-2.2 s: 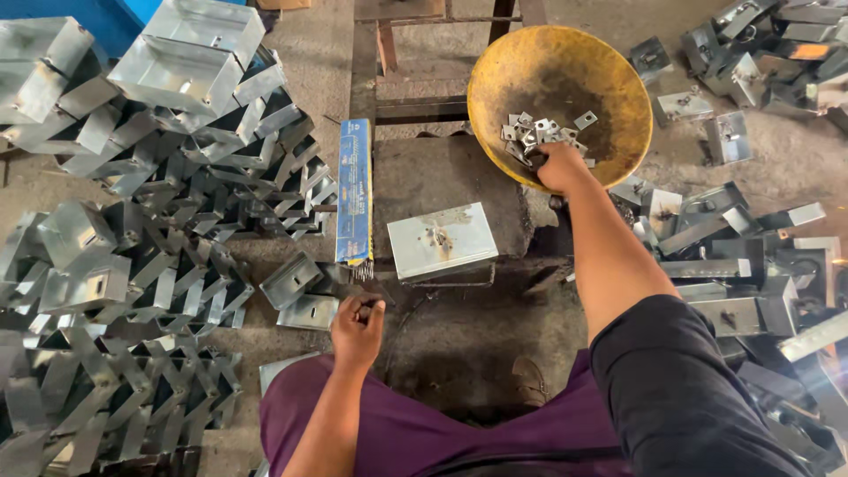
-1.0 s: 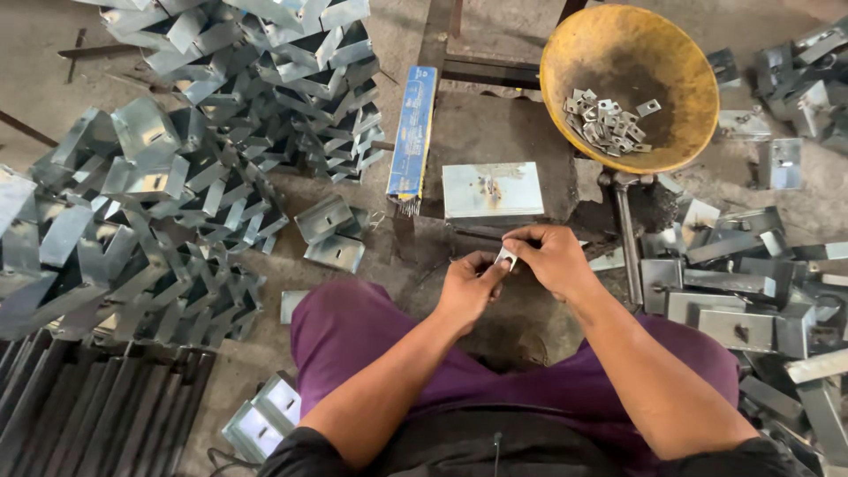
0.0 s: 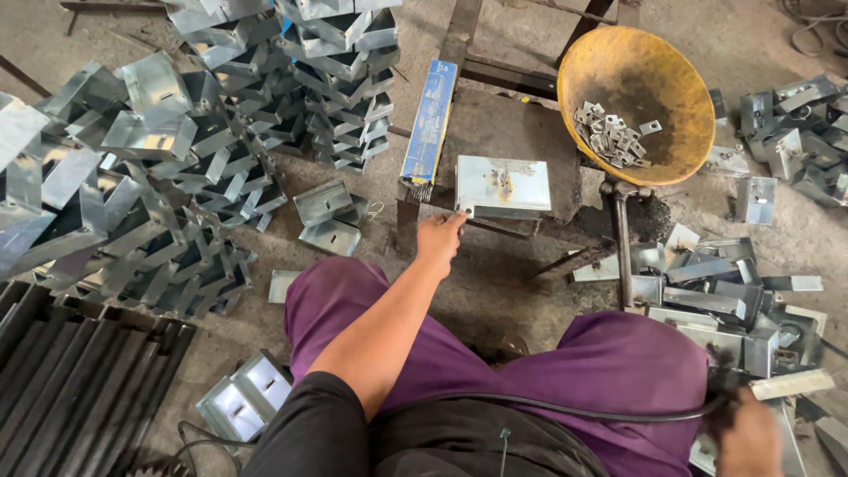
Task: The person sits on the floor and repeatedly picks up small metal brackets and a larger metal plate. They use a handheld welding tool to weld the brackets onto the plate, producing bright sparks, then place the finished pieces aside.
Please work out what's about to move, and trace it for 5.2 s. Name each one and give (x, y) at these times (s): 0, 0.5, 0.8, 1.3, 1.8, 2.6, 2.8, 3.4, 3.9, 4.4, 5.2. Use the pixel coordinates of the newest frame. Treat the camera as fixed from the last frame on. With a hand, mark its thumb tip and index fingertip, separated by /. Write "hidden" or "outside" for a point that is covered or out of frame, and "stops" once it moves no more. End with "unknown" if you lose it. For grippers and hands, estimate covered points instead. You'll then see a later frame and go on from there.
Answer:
small metal bracket with a hole: (468, 211) (473, 215) (472, 212) (478, 215) (479, 216) hidden hidden hidden (484, 221) (488, 223) (498, 221)
black welding electrode holder with cable: (729, 391) (708, 217) (549, 238) (523, 242) (520, 245) (520, 248) (521, 247) (520, 253) (548, 237) (513, 248) (499, 252)
left hand: (464, 212)/(457, 228) (470, 220)/(466, 233) (468, 219)/(464, 232) (471, 221)/(470, 234) (471, 224)/(470, 236) (471, 224)/(474, 235) (472, 229)/(477, 236) (472, 230)/(475, 241) (475, 229)/(471, 242) (469, 229)/(468, 242) (408, 196)/(414, 202)
right hand: (779, 396)/(762, 397) (705, 231)/(704, 215) (515, 260)/(556, 227) (497, 269)/(530, 237) (493, 272)/(527, 239) (493, 275)/(526, 245) (494, 277)/(530, 243) (492, 278)/(529, 244) (517, 257)/(540, 239) (513, 271)/(527, 237) (498, 277)/(499, 249)

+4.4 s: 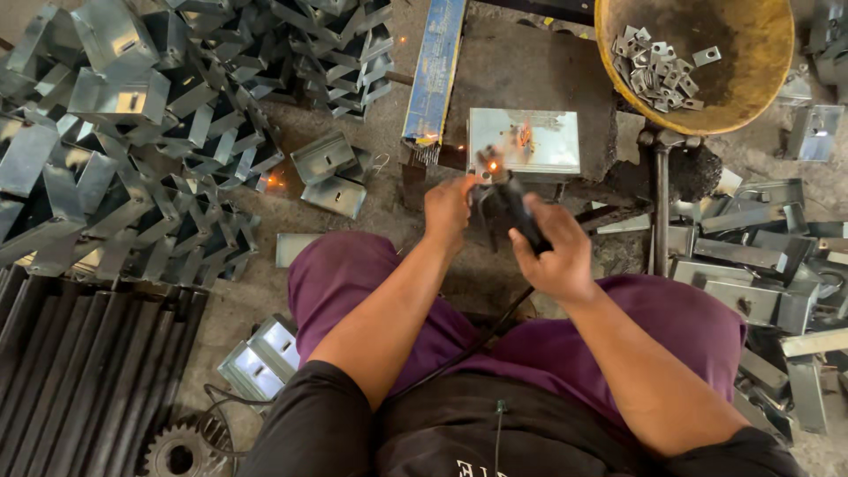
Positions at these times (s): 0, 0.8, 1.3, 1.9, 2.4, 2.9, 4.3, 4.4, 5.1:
rectangular galvanized metal box with scorched flat face: (523, 143) (523, 143) (523, 143) (523, 143) (523, 143) (582, 168) (515, 153) (513, 150) (524, 158)
small metal bracket with a hole: (485, 178) (497, 174) (497, 174) (497, 174) (497, 174) (493, 186) (450, 124) (464, 101) (547, 110)
black welding electrode holder with cable: (514, 207) (499, 210) (501, 215) (505, 215) (601, 188) (716, 194) (566, 168) (572, 167) (610, 185)
left hand: (467, 178)/(466, 193) (394, 150)/(401, 157) (397, 148)/(402, 151) (394, 151)/(402, 149) (397, 150)/(402, 156) (608, 213)/(601, 204) (492, 185)/(487, 208) (493, 182)/(480, 205) (472, 213)/(446, 130)
right hand: (515, 231)/(530, 194) (500, 236)/(498, 208) (501, 237)/(501, 209) (501, 238)/(504, 211) (584, 208)/(612, 178) (745, 199)/(707, 190) (550, 186)/(558, 167) (554, 186)/(560, 169) (593, 188)/(606, 178)

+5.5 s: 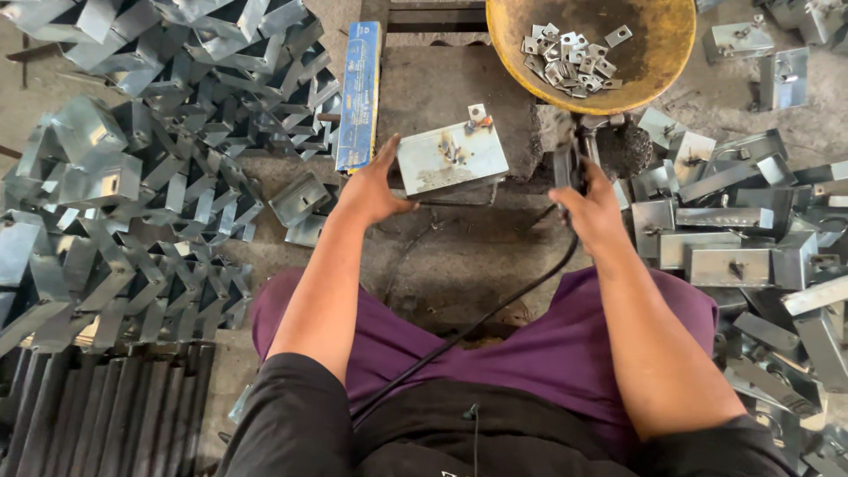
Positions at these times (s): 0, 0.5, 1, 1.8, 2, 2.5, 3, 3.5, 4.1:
rectangular galvanized metal box with scorched flat face: (452, 158) (467, 147) stops
small metal bracket with a hole: (477, 113) (501, 109) stops
small metal bracket with a hole: hidden (370, 187) (380, 187) (404, 180) (400, 181) (410, 183) (419, 186) (411, 177) (407, 178)
black welding electrode holder with cable: (566, 166) (532, 212) (534, 212) (534, 210) (534, 211) (541, 216) (573, 174) (527, 173) (494, 207)
left hand: (415, 209)/(393, 132) (395, 179)/(386, 177) (383, 195)/(392, 179) (414, 183)/(410, 181) (411, 183)/(405, 182) (410, 180)/(407, 183) (420, 185)/(419, 185) (417, 180)/(421, 186) (424, 180)/(423, 191)
right hand: (551, 195)/(564, 161) (519, 254)/(548, 197) (520, 251)/(548, 193) (523, 248)/(548, 195) (527, 252)/(551, 201) (529, 254)/(556, 200) (593, 172)/(573, 167) (544, 214)/(535, 162) (484, 261)/(505, 198)

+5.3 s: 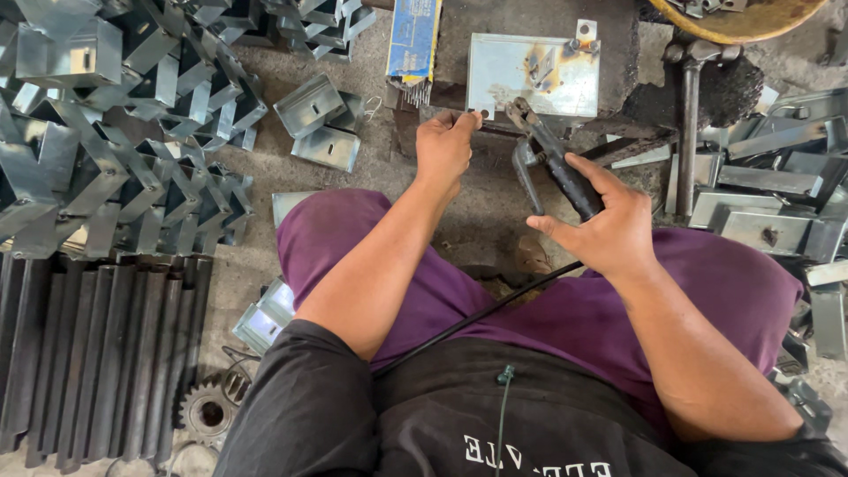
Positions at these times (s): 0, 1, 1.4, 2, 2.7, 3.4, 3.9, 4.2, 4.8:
small metal bracket with a hole: (481, 113) hidden hidden (512, 122) stops
black welding electrode holder with cable: (558, 164) (556, 168) (564, 159) (606, 152) (494, 182) (498, 182) (499, 184) (498, 183) (831, 175)
left hand: (477, 113)/(476, 125) (470, 115)/(475, 121) (473, 115)/(469, 131) (445, 90)/(445, 115) (353, 59)/(368, 76) (358, 50)/(376, 69) (358, 51)/(375, 73) (355, 51)/(372, 72) (549, 177)/(553, 177)
right hand: (532, 221)/(571, 155) (529, 224)/(567, 155) (536, 216)/(584, 146) (590, 220)/(596, 146) (471, 244)/(472, 203) (478, 229)/(476, 194) (478, 227)/(476, 192) (480, 226)/(476, 192) (788, 229)/(798, 177)

